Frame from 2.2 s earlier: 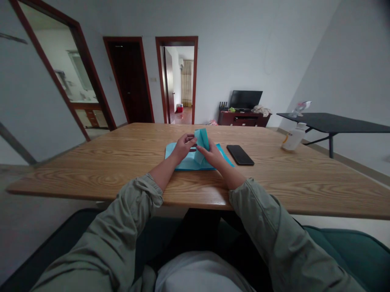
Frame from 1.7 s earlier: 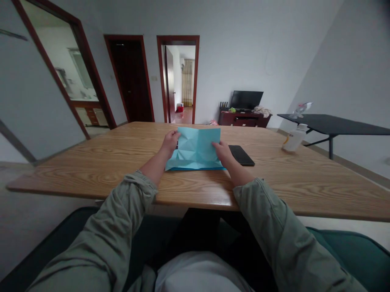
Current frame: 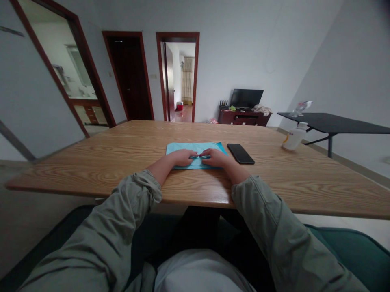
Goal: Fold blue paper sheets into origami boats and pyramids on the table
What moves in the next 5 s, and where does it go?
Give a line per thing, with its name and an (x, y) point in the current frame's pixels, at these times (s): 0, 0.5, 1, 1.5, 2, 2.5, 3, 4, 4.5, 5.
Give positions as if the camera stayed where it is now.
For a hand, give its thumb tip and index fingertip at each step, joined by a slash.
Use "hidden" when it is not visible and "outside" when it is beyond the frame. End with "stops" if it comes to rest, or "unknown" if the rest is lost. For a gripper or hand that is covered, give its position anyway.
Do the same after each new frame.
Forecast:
left hand: (191, 162)/(199, 157) (194, 167)/(199, 157) (191, 157)/(193, 158) (187, 155)/(189, 150) (187, 158)/(185, 151) (187, 157)/(185, 151) (186, 155)/(185, 151) (184, 153)/(184, 150) (179, 150)/(178, 148) (180, 152)/(180, 150)
right hand: (203, 161)/(199, 156) (201, 166)/(198, 156) (204, 158)/(202, 157) (208, 155)/(206, 151) (210, 156)/(209, 152) (210, 154)/(213, 150) (210, 157)/(210, 152) (213, 155)/(211, 153) stops

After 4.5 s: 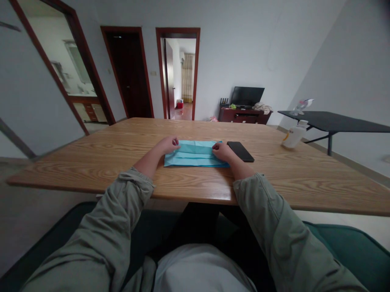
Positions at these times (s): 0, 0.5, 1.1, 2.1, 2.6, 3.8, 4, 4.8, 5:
light blue creased paper sheet: (196, 149) (196, 149) (196, 150) (196, 150) (197, 150) (196, 148) (195, 144) (193, 128) (189, 125)
left hand: (180, 148)/(178, 145) (180, 149)/(180, 147) (181, 151)/(182, 147) (183, 156)/(181, 151) (184, 158)/(181, 153) (182, 155)/(180, 152) (182, 145)/(179, 144) (196, 135)/(192, 133) (201, 136)/(198, 132)
right hand: (214, 151)/(212, 150) (214, 152)/(212, 150) (212, 152)/(211, 151) (213, 153)/(212, 152) (213, 154)/(212, 153) (208, 154)/(211, 152) (209, 147)/(210, 149) (202, 138)/(204, 141) (195, 144)/(194, 141)

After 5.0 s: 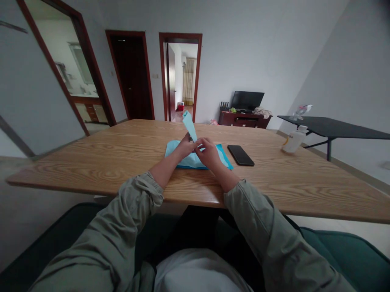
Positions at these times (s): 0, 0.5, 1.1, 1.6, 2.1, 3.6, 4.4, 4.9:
light blue creased paper sheet: (190, 128) (195, 138) (197, 143) (198, 150) stops
left hand: (202, 139)/(199, 136) (193, 143)/(192, 142) (188, 143)/(187, 143) (182, 150)/(183, 148) (180, 159)/(184, 152) (180, 152)/(181, 147) (180, 154)/(177, 151) (179, 155)/(178, 150)
right hand: (196, 147)/(195, 144) (213, 141)/(216, 130) (213, 142)/(211, 141) (213, 149)/(212, 147) (213, 155)/(212, 152) (214, 154)/(213, 148) (213, 155)/(217, 153) (213, 156)/(215, 152)

